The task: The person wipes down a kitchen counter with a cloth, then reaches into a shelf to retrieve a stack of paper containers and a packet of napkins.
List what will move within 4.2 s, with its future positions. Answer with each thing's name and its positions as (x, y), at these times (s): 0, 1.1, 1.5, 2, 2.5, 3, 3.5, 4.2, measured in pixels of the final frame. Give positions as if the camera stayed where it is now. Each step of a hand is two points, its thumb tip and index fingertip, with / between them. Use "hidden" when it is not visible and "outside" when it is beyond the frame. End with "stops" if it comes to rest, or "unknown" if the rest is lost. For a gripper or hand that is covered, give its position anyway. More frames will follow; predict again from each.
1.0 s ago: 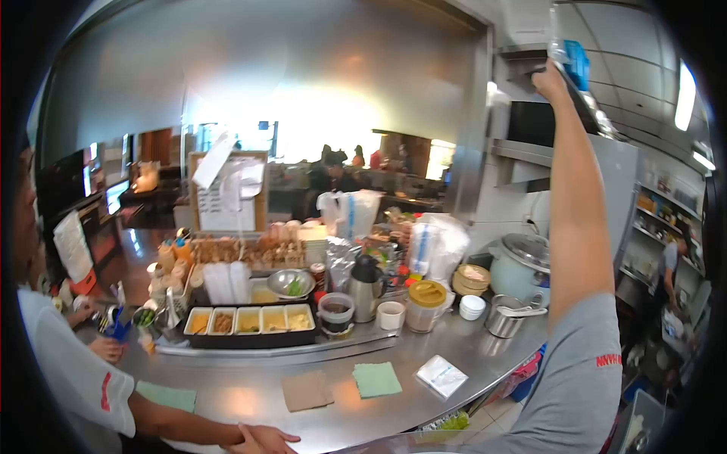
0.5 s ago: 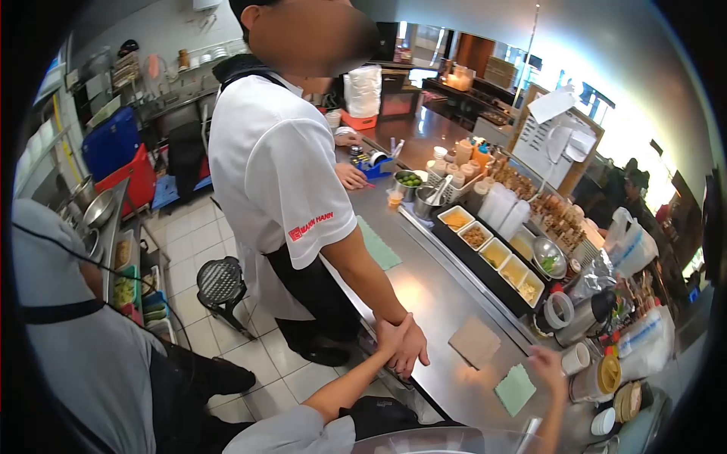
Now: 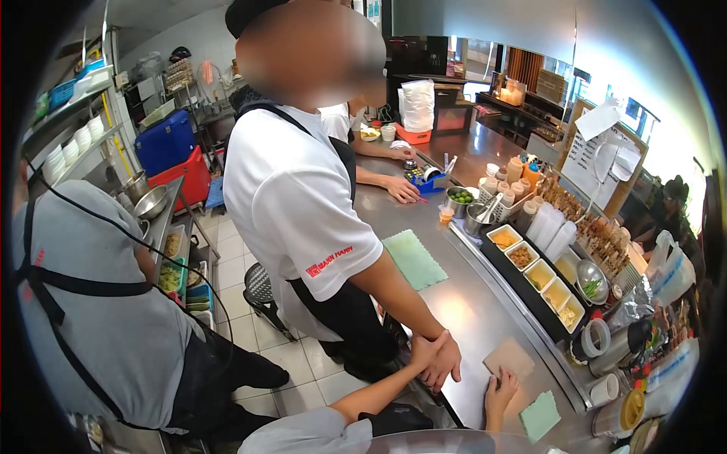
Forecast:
brown cloth: (509, 362) (510, 361) (503, 378) (512, 373) (541, 366) (534, 421) (603, 449) outside
small green cloth: (540, 417) (540, 417) (540, 417) (540, 417) (540, 417) (540, 417) outside hidden
left hand: (447, 332)/(434, 326) (418, 371)/(420, 365) (466, 349)/(470, 347) (520, 390)/(532, 371) (537, 383)/(545, 375) (519, 373)/(521, 370) (492, 350)/(493, 346) (497, 368)/(500, 362)
right hand: (494, 379)/(501, 370) (496, 358)/(510, 349) (484, 382)/(498, 368) outside outside (544, 418)/(548, 426) (606, 452)/outside (559, 452)/(572, 451)

